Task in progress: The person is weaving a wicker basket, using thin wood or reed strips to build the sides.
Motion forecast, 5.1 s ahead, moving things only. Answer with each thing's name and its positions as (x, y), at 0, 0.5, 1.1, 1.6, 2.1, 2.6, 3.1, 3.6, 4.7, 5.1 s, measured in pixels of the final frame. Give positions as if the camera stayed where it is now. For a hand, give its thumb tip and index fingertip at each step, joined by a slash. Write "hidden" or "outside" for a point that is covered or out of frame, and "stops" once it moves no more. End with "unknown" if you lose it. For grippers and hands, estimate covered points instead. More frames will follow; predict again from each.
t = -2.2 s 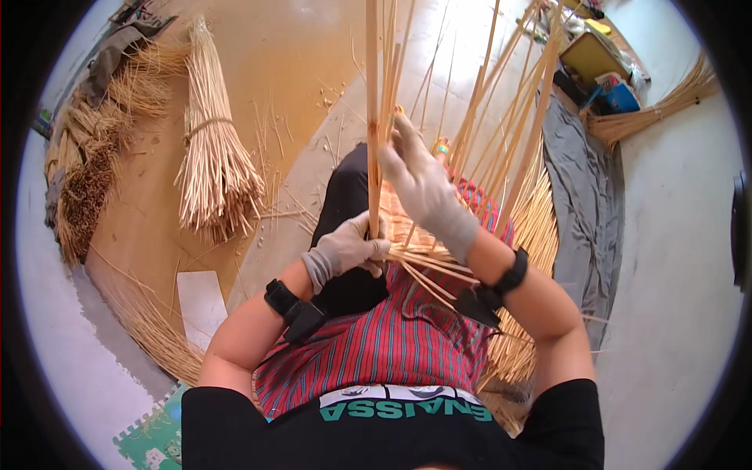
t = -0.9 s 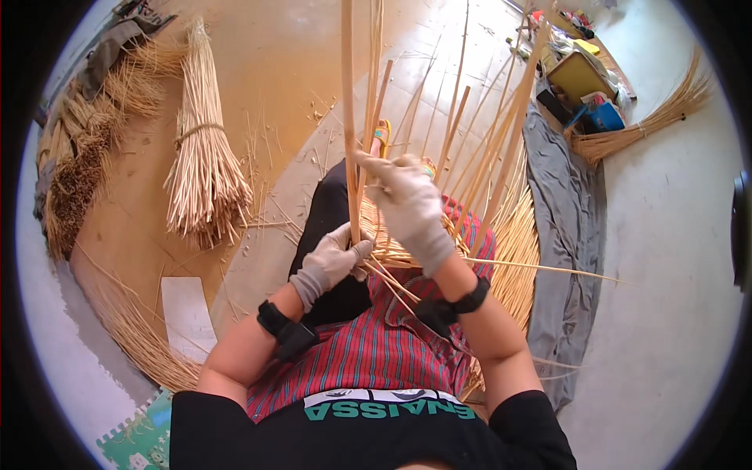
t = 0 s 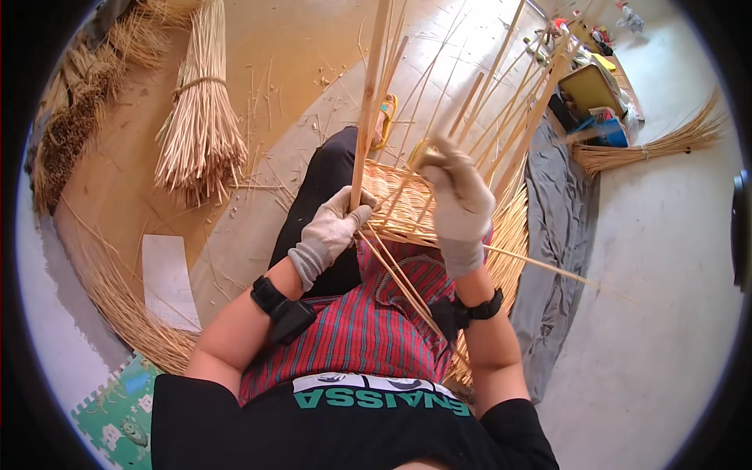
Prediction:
left hand: (371, 208)/(372, 204) (372, 209)/(370, 204) (364, 202)/(370, 213) (374, 221)/(371, 220) (378, 219)/(365, 217) (372, 209)/(360, 209) (371, 231)/(383, 191) (391, 236)/(405, 218) (431, 222)/(401, 198) (433, 210)/(401, 210)
right hand: (429, 174)/(430, 154) (413, 219)/(419, 190) (383, 248)/(395, 210) (412, 229)/(420, 228) (435, 155)/(443, 122) (424, 243)/(451, 209) (406, 247)/(416, 187) (450, 254)/(455, 247) (501, 249)/(502, 236) (510, 259)/(499, 247)

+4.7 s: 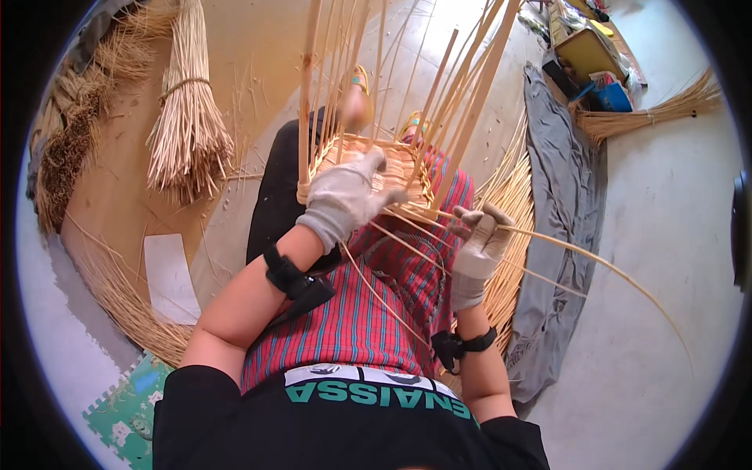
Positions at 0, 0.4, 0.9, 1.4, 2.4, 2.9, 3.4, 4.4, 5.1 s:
wicker basket with upright stakes: (370, 174) (376, 178) (375, 175) (361, 171) (379, 157) (373, 159) (360, 185) (388, 167) (390, 171)
left hand: (406, 189)/(374, 167) (408, 176)/(378, 180) (409, 183)/(378, 186) (394, 189)/(366, 182) (424, 212)/(428, 200) (417, 220)/(424, 200) (394, 232)/(386, 217) (324, 171)/(318, 157) (330, 176)/(323, 168)
right hand: (488, 212)/(488, 198) (495, 222)/(483, 209) (465, 158)/(480, 124) (434, 142)/(467, 87) (434, 226)/(433, 211) (428, 198)/(443, 134) (436, 235)/(443, 209) (373, 192)/(382, 180) (368, 164)/(376, 122)

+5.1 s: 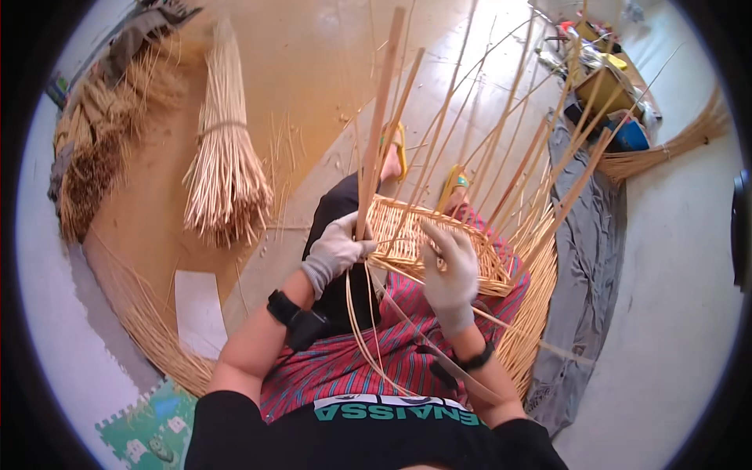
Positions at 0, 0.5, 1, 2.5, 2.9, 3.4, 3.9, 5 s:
wicker basket with upright stakes: (432, 243) (436, 248) (447, 250) (424, 247) (430, 251) (429, 245) (428, 247) (439, 248)
left hand: (376, 246)/(370, 238) (383, 257)/(376, 242) (396, 243)/(374, 242) (394, 239)/(368, 233) (380, 245)/(367, 237) (383, 256)/(364, 235) (386, 246)/(365, 200) (410, 253)/(423, 231)
right hand: (417, 244)/(427, 206) (402, 277)/(398, 241) (412, 178)/(417, 138) (414, 242)/(423, 239) (418, 240)/(426, 232) (462, 263)/(462, 252) (465, 269)/(472, 239) (433, 260)/(453, 248)

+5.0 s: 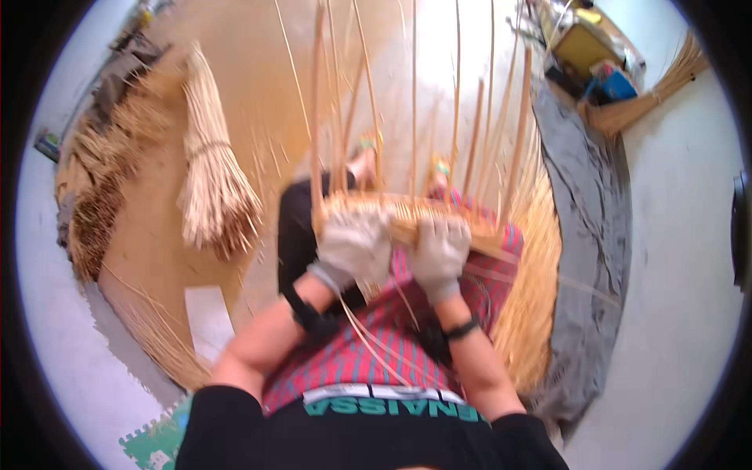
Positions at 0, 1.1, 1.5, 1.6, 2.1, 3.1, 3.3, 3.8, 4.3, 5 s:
wicker basket with upright stakes: (409, 221) (399, 221) (386, 220) (389, 222) (397, 218) (416, 222) (418, 224) (414, 222) (403, 222) (403, 222)
red-handled pruning shears: hidden hidden hidden hidden hidden hidden hidden hidden (509, 337) (429, 258)
black and white marker pen: hidden hidden hidden hidden hidden (487, 330) (487, 330) (491, 338) (494, 346) hidden
small bunch of thin reed strips: hidden hidden hidden hidden hidden (518, 269) (518, 269) (518, 269) (518, 269) (459, 322)
left hand: (381, 230)/(389, 207) (312, 153)/(328, 182) (283, 172)/(337, 193) (284, 172)/(336, 195) (294, 172)/(335, 205) (344, 221)/(343, 201) (384, 249)/(407, 219) (385, 245)/(406, 223) (426, 255)/(443, 229) (435, 310)/(452, 300)
right hand: (407, 235)/(423, 218) (402, 258)/(419, 236) (410, 204)/(413, 171) (393, 191)/(385, 166) (407, 143)/(437, 125) (515, 306)/(512, 305) (486, 357)/(486, 357) (460, 328)/(468, 318) (495, 340)/(490, 337) (442, 270)/(451, 246)

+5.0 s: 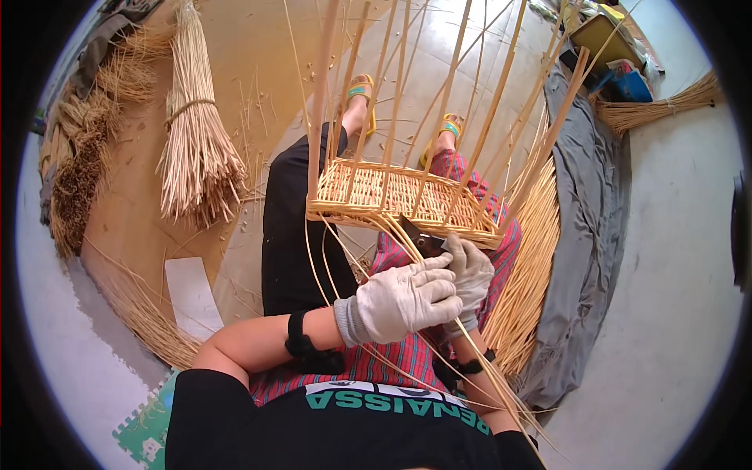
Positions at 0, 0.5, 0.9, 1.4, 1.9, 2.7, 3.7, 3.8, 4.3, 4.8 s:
red-handled pruning shears: (428, 244) (420, 239) (420, 241) (417, 238) (417, 251) (453, 215) (379, 240) (371, 234) (449, 245) (517, 254)
small bunch of thin reed strips: (452, 315) (470, 300) (464, 302) (469, 310) (448, 340) (301, 68) (361, 220) (399, 269) (407, 240) hidden
left hand: (434, 314)/(455, 306) (453, 309)/(476, 300) (455, 323)/(472, 315) (454, 321)/(470, 316) (431, 355)/(452, 350) (272, 125)/(297, 100) (331, 260)/(342, 231) (350, 296)/(356, 275) (357, 261)/(367, 233) (167, 310)/(156, 304)
right hand: (440, 259)/(454, 234) (442, 251)/(450, 242) (439, 256)/(448, 234) (427, 255)/(441, 233) (421, 270)/(439, 232) (483, 235)/(473, 198) (369, 260)/(385, 215) (368, 262)/(383, 216) (377, 246)/(378, 222) (496, 263)/(503, 248)

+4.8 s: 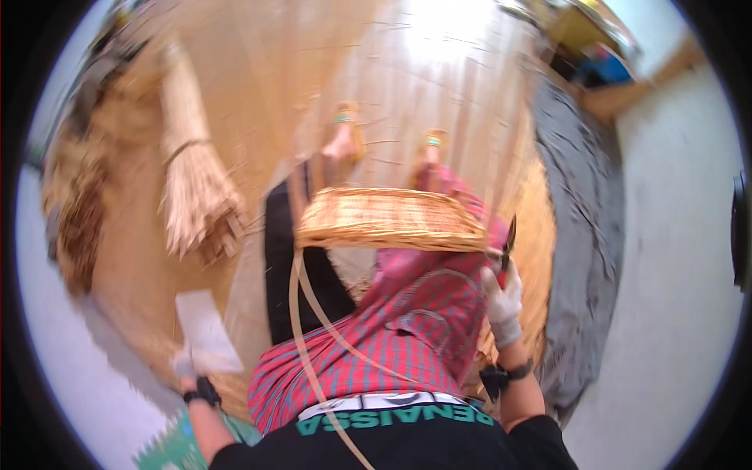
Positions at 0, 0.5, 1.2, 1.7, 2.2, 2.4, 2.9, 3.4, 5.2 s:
wicker basket with upright stakes: (391, 220) (387, 217) (470, 221) (559, 86) (398, 231) (395, 226) (388, 233) stops
red-handled pruning shears: (505, 257) (515, 249) (607, 212) (674, 206) (502, 234) (498, 244) (396, 282) (373, 285) (409, 269)
long thin reed strip: hidden hidden (476, 301) (476, 301) (476, 301) (476, 301) (439, 350) (453, 348) (434, 342)
left hand: (183, 341)/(172, 336) (460, 241)/(452, 200) (430, 312)/(446, 274) (434, 51)/(438, 52) (335, 228)/(346, 224) (364, 264)/(363, 239) (380, 339)/(388, 336) (416, 337)/(426, 335) (393, 316)/(413, 305)
right hand: (486, 268)/(491, 253) (497, 253)/(494, 245) (583, 210)/(583, 211) (662, 183)/(639, 173) (488, 230)/(469, 231) (466, 254)/(472, 243) (395, 306)/(417, 266) (388, 311)/(402, 286) (421, 281)/(440, 247)

